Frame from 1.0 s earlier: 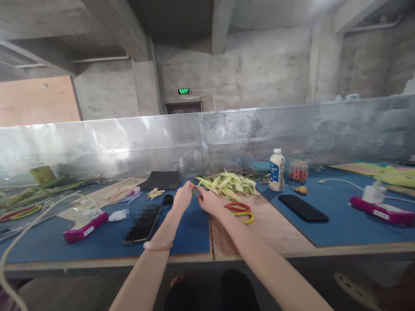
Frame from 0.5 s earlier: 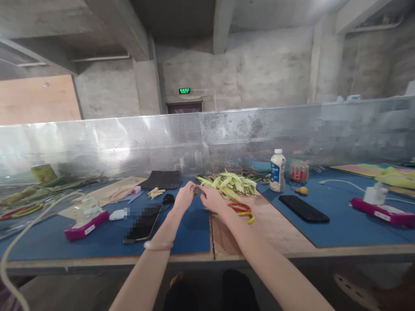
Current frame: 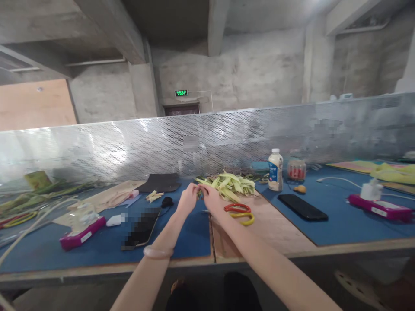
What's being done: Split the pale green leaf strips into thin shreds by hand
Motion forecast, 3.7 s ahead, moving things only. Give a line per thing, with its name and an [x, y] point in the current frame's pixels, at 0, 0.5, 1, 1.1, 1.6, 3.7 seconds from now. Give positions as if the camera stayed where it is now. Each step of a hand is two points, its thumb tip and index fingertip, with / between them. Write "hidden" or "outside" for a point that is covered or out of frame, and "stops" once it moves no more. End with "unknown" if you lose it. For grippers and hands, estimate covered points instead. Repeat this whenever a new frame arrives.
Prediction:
right hand: [202, 188]/[197, 185] [201, 189]/[199, 187] [202, 188]/[201, 184] [203, 187]/[201, 183] [211, 186]/[210, 183] unknown

